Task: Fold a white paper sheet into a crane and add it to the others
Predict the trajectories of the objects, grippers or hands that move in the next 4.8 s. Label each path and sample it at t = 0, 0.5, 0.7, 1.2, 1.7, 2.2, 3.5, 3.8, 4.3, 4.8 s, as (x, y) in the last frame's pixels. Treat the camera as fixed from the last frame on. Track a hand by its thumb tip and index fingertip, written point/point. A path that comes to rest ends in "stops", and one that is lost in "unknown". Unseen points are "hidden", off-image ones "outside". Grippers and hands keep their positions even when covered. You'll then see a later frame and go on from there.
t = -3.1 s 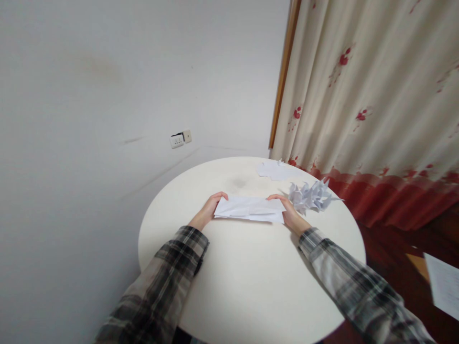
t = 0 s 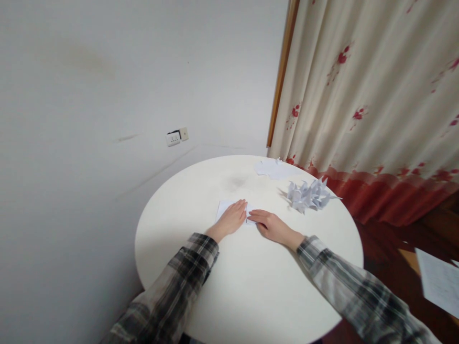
white paper sheet being folded: (246, 212) (247, 211) (248, 212) (250, 215) (249, 213) (249, 212) (252, 210) (255, 213) (262, 215) (260, 232)
left hand: (244, 212)/(248, 204) (248, 214)/(248, 204) (248, 215)/(250, 205) (253, 219)/(248, 204) (255, 222)/(247, 203) (255, 222)/(249, 202) (246, 200)/(251, 199) (251, 201)/(255, 199) (252, 199)/(255, 199) (249, 208)/(250, 204)
right hand: (261, 224)/(246, 220) (254, 222)/(248, 224) (254, 220)/(248, 217) (255, 238)/(253, 213) (267, 242)/(263, 221) (262, 208)/(260, 205) (273, 196)/(265, 199) (270, 199)/(265, 201) (269, 202)/(269, 206) (259, 218)/(264, 221)

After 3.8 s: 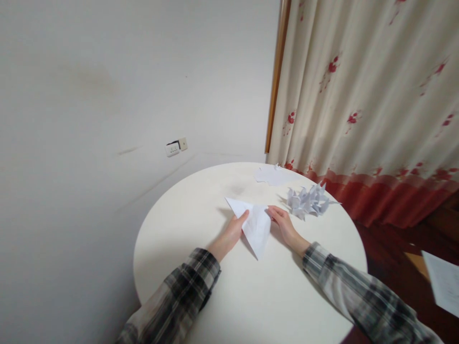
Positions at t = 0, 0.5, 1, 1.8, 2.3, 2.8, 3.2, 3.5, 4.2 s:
white paper sheet being folded: (255, 224) (261, 226) (261, 243) (261, 235) (262, 237) (255, 223) (254, 222) (249, 226) (245, 228)
left hand: (250, 211)/(254, 210) (250, 210)/(254, 209) (248, 219)/(249, 214) (250, 228)/(256, 214) (250, 228)/(257, 221) (248, 226)/(250, 217) (250, 229)/(250, 217) (245, 225)/(247, 215) (241, 224)/(248, 217)
right hand: (268, 210)/(264, 211) (268, 213)/(268, 216) (259, 229)/(264, 231) (258, 223)/(262, 216) (257, 222)/(262, 216) (262, 219)/(269, 201) (261, 221)/(262, 205) (262, 228)/(248, 222) (260, 234)/(247, 230)

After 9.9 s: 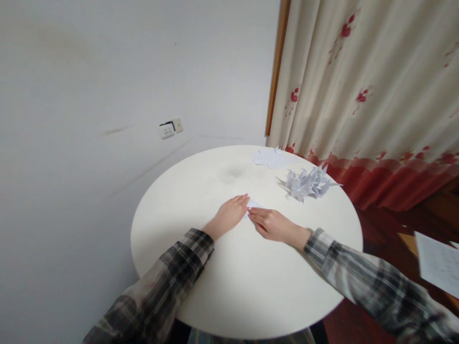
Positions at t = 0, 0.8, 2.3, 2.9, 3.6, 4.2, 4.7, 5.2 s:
white paper sheet being folded: (251, 204) (253, 205) (257, 219) (253, 218) stops
left hand: (245, 207)/(250, 199) (248, 207)/(251, 202) (253, 213)/(258, 205) (250, 213)/(255, 205) (252, 217)/(255, 205) (253, 219)/(253, 204) (251, 218)/(252, 204) (249, 218)/(251, 204)
right hand: (257, 224)/(247, 219) (258, 225)/(247, 219) (255, 208)/(263, 207) (259, 217)/(265, 211) (254, 217)/(265, 214) (261, 227)/(265, 215) (266, 231)/(266, 218) (266, 232)/(266, 218)

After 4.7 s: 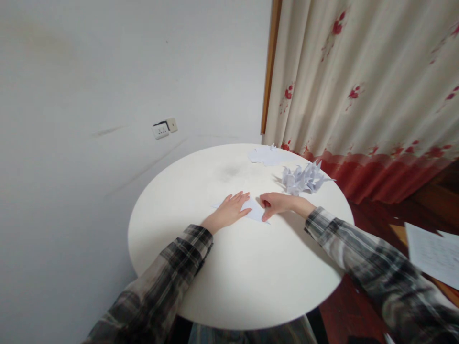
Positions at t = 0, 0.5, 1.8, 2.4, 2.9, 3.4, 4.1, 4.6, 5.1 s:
left hand: (251, 210)/(251, 197) (249, 210)/(250, 198) (248, 210)/(255, 206) (249, 210)/(253, 201) (255, 212)/(258, 203) unknown
right hand: (265, 222)/(265, 209) (265, 222)/(265, 210) (267, 224)/(265, 210) (267, 225)/(265, 211) (254, 203)/(270, 209) (261, 213)/(267, 208) (267, 222)/(268, 210) (266, 223)/(267, 211) (256, 208)/(267, 208)

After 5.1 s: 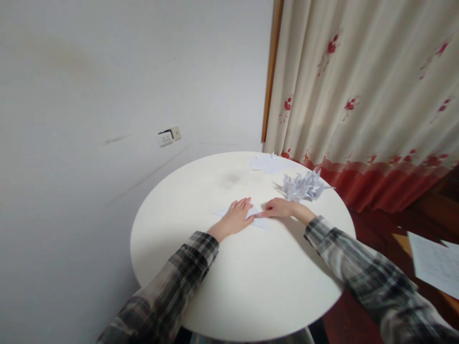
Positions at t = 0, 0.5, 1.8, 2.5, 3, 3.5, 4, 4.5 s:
white paper sheet being folded: (255, 218) (253, 210) (243, 204) (243, 204) (243, 203) (245, 199) (250, 205) (249, 210)
left hand: (253, 217)/(253, 204) (241, 195)/(244, 191) (241, 212)/(240, 195) (242, 206)/(241, 196) (239, 203)/(244, 194) (236, 194)/(223, 180) (240, 206)/(243, 189) (236, 208)/(247, 199)
right hand: (259, 218)/(269, 218) (261, 196)/(264, 202) (250, 217)/(245, 202) (249, 213)/(246, 199) (250, 206)/(247, 197) (262, 199)/(252, 189) (260, 197)/(254, 193) (262, 202)/(252, 198)

